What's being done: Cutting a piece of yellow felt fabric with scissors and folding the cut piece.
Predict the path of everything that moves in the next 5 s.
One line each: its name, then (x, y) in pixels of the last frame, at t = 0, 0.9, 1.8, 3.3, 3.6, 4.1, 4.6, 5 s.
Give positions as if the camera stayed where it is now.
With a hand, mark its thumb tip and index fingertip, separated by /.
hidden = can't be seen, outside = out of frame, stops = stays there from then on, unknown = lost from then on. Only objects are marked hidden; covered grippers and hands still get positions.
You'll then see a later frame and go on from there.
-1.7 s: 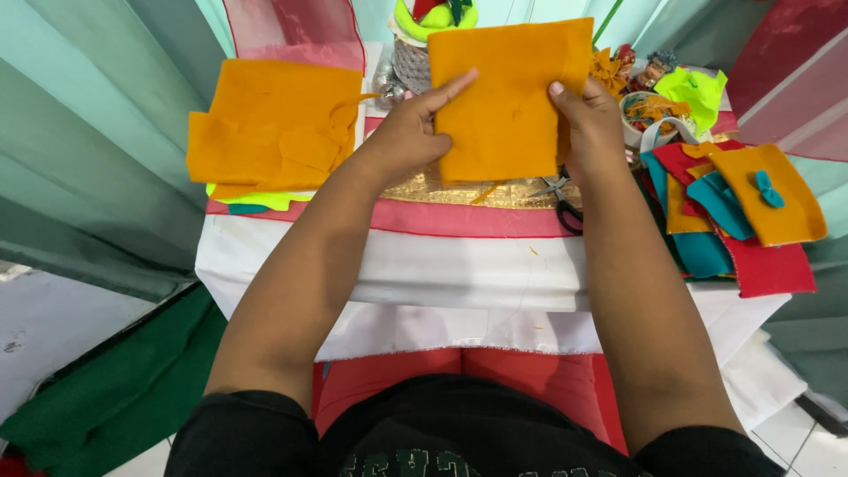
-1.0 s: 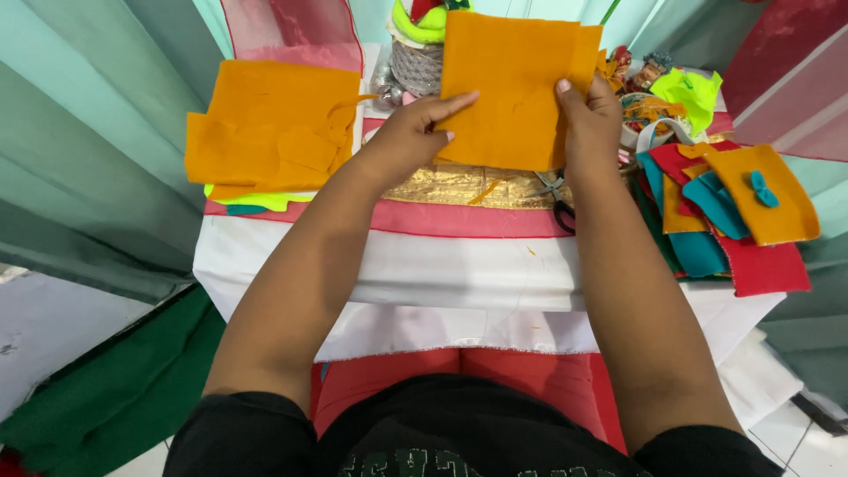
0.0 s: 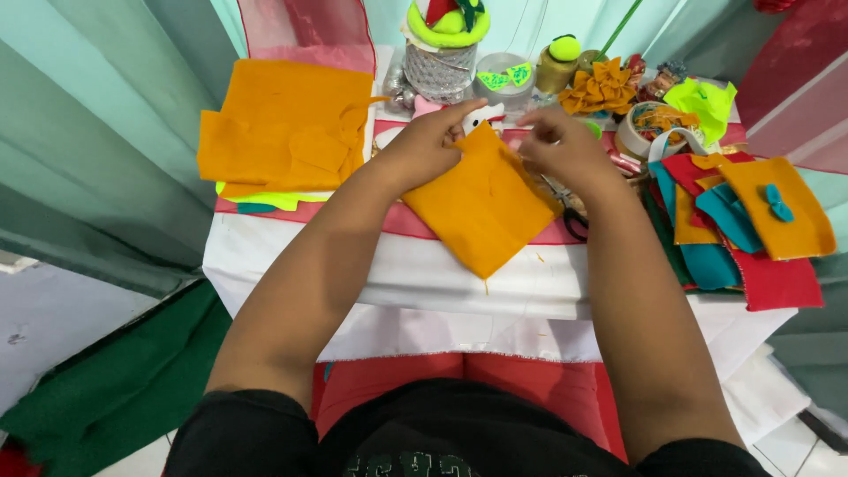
black-handled scissors: (570, 211) (580, 200) (639, 240) (615, 236) (615, 235) (612, 230) (601, 223) (597, 228)
left hand: (455, 156)/(482, 107) (475, 150)/(485, 142) (474, 172)/(490, 157) (476, 170)/(494, 154) (473, 167)/(489, 151) (473, 170)/(491, 155) stops
right hand: (519, 152)/(514, 131) (581, 228)/(582, 186) (615, 268)/(640, 243) (608, 258)/(619, 248) (614, 256)/(618, 249) (603, 254)/(617, 244) (595, 245)/(605, 234) (596, 251)/(602, 238)

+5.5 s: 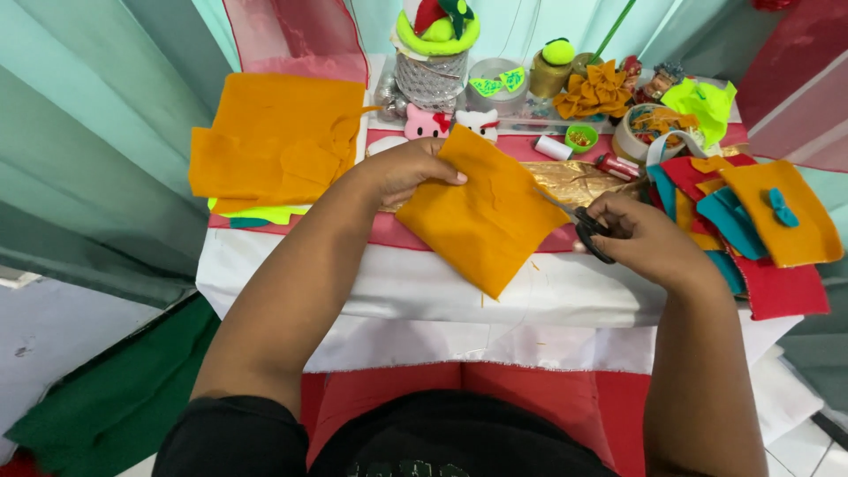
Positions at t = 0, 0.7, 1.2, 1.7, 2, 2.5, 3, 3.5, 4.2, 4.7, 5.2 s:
black-handled scissors: (583, 221) (576, 223) (572, 210) (572, 214) (574, 210) (564, 194) (569, 202) (555, 191) (550, 189) (550, 193) (539, 187)
left hand: (464, 183)/(484, 163) (464, 186)/(484, 168) (463, 182)/(483, 164) (476, 173)/(483, 163) (481, 175)/(485, 158) stops
right hand: (593, 240)/(587, 224) (584, 244)/(578, 229) (585, 229)/(575, 214) (583, 232)/(576, 218) (584, 230)/(577, 210) (576, 218)/(569, 194) (579, 224)/(573, 206) (568, 209)/(560, 197) (567, 211)/(559, 195) (560, 214)/(557, 201) (545, 211)/(542, 195)

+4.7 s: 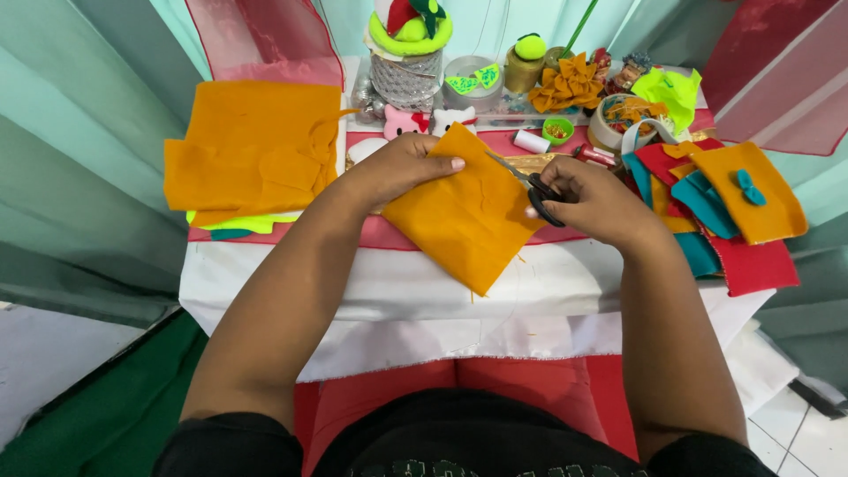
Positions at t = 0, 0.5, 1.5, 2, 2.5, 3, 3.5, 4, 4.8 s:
yellow-orange felt piece: (466, 209) (467, 211) (466, 215) (465, 215) (462, 217) (462, 221) (460, 221) (458, 221) (461, 160)
black-handled scissors: (533, 186) (521, 181) (509, 177) (502, 177) (505, 179) (511, 187) (505, 186) (525, 174) (554, 192)
left hand: (468, 166)/(473, 165) (466, 168)/(472, 167) (471, 174)/(478, 176) (465, 172)/(472, 175) (465, 176)/(472, 176) (472, 185)/(476, 190) (474, 188)/(474, 198) (473, 185)/(473, 197) (422, 105)/(436, 95)
right hand: (543, 206)/(540, 193) (529, 204)/(525, 188) (526, 192)/(518, 181) (513, 193)/(508, 182) (516, 197)/(511, 188) (512, 200)/(511, 188) (511, 203)/(507, 192) (531, 183)/(523, 166) (584, 177)/(586, 184)

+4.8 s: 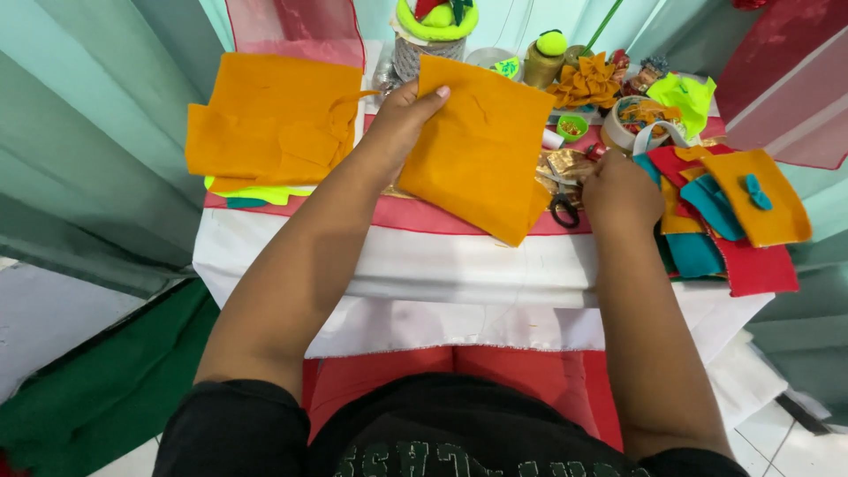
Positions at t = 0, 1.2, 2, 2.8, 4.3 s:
yellow-orange felt piece: (480, 148) (471, 178) (481, 195) (458, 126) (543, 132)
left hand: (447, 90)/(460, 83) (459, 106)/(458, 94) (494, 153)/(489, 150) (402, 52)/(407, 52) (456, 138)/(460, 123)
right hand: (597, 176)/(598, 183) (577, 70)/(585, 113) (474, 150)/(486, 80) (530, 133)/(519, 142) (630, 74)/(625, 68)

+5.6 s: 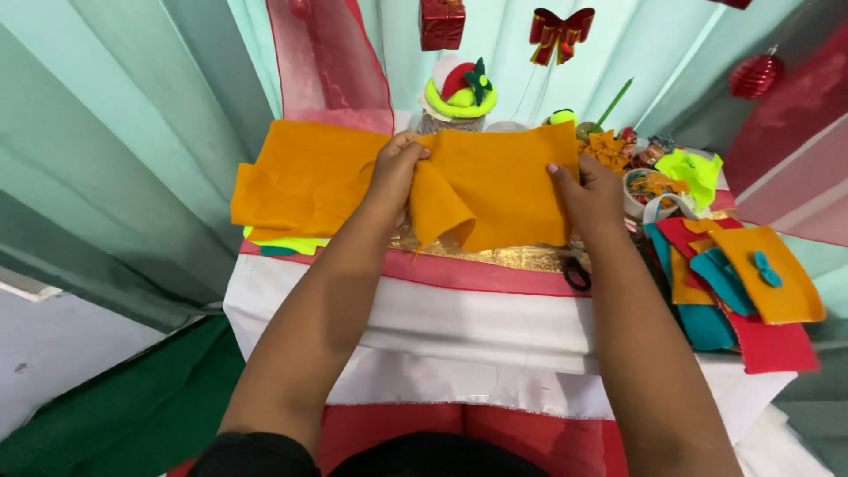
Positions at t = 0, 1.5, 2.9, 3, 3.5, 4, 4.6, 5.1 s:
yellow-orange felt piece: (493, 186) (488, 185) (508, 205) (504, 208) (492, 200) (484, 267) (485, 213) (496, 237)
left hand: (428, 150)/(427, 144) (426, 144)/(427, 150) (450, 174)/(438, 185) (449, 168)/(443, 178) (433, 143)/(416, 158) (497, 254)/(486, 254) (479, 195)/(488, 181) (495, 230)/(501, 223)
right hand: (559, 164)/(562, 181) (580, 175)/(591, 156) (637, 163)/(641, 157) (644, 148)/(644, 144) (626, 142)/(608, 162) (570, 156)/(570, 177) (577, 160)/(562, 170) (553, 171)/(548, 172)

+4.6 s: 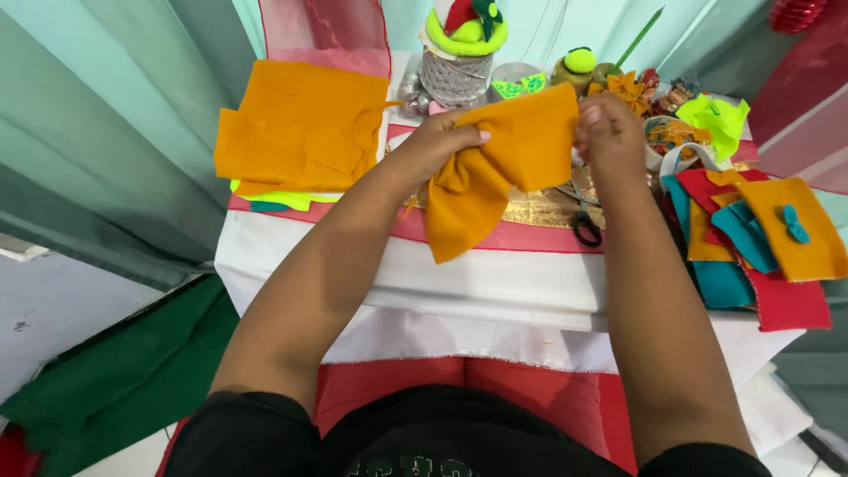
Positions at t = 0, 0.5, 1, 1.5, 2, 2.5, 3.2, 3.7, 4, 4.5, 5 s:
yellow-orange felt piece: (493, 162) (503, 187) (499, 187) (490, 199) (489, 193) (496, 189) (498, 197) (499, 190) stops
left hand: (487, 141)/(496, 125) (503, 180)/(509, 172) (501, 177)/(504, 177) (497, 183)/(497, 177) (491, 176)/(492, 173) (498, 173)/(502, 165) (501, 180)/(507, 178) (500, 173)/(490, 178) stops
right hand: (596, 101)/(578, 113) (569, 113)/(562, 115) (562, 112)/(565, 125) (550, 148)/(555, 147) (598, 129)/(592, 135) (541, 131)/(554, 127) (610, 106)/(595, 111) (578, 116)/(573, 125) (591, 114)/(584, 119) (560, 125)/(561, 122) (607, 104)/(597, 103)

